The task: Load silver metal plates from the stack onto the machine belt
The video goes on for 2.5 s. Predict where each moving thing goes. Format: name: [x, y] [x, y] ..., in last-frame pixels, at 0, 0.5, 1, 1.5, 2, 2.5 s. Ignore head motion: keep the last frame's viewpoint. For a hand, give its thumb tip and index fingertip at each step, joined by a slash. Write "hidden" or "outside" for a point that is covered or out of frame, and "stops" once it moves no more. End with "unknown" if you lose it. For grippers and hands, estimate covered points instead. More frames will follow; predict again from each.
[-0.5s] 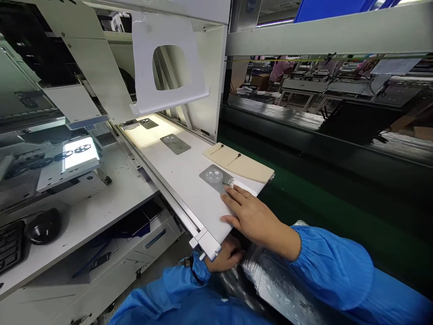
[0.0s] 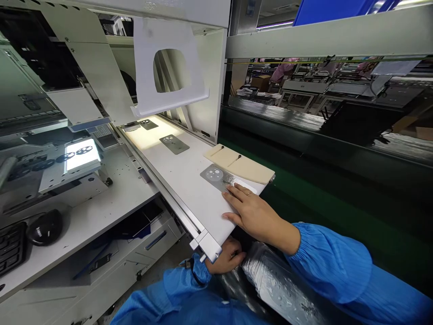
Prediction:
silver metal plate: [221, 180] [220, 178] [219, 178] [212, 173] stops
right hand: [222, 215]/[223, 193] [222, 212]/[223, 191] [214, 211]/[218, 188] [204, 199]/[210, 179] [219, 217]/[221, 192] unknown

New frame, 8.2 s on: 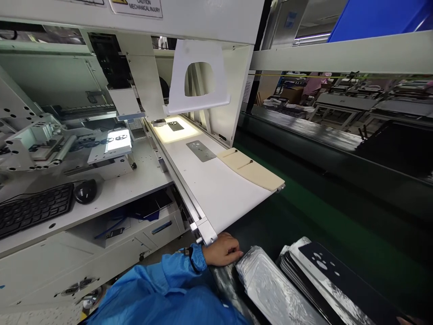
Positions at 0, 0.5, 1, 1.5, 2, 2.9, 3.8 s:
silver metal plate: hidden [234, 180] [225, 181] [229, 179] [230, 179] stops

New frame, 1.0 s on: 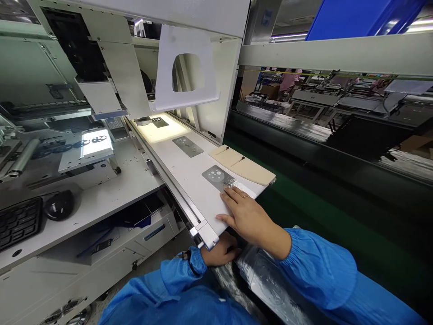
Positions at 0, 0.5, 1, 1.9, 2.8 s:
silver metal plate: [222, 181] [226, 179] [227, 178] [232, 178] [232, 178]
right hand: [215, 215]/[220, 194] [219, 213]/[225, 191] [220, 214]/[224, 192] [331, 276]/[321, 258] [325, 286]/[318, 262]

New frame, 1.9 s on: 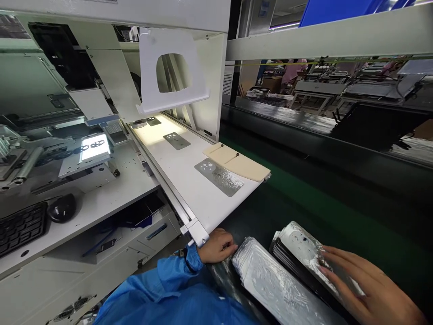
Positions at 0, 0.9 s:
right hand: [325, 272]/[317, 254] [320, 282]/[314, 257]

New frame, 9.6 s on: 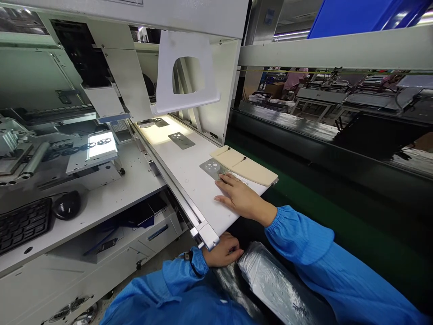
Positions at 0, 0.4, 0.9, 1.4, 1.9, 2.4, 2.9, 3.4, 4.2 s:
silver metal plate: [218, 172] [217, 171] [218, 171] [214, 168] [214, 167] [210, 163] [209, 164] [209, 164] [205, 159]
left hand: [241, 253]/[236, 255] [241, 253]/[237, 255] [243, 253]/[237, 255] [206, 247]/[210, 236] [206, 177]/[207, 166] [202, 177]/[202, 163] [205, 186]/[208, 167] [206, 189]/[210, 167] [209, 193]/[211, 172]
right hand: [214, 198]/[215, 181] [212, 198]/[215, 181] [285, 227]/[273, 213] [223, 196]/[225, 180] [220, 196]/[224, 182] [219, 197]/[221, 183] [230, 199]/[231, 184] [239, 201]/[239, 186] [296, 227]/[289, 204]

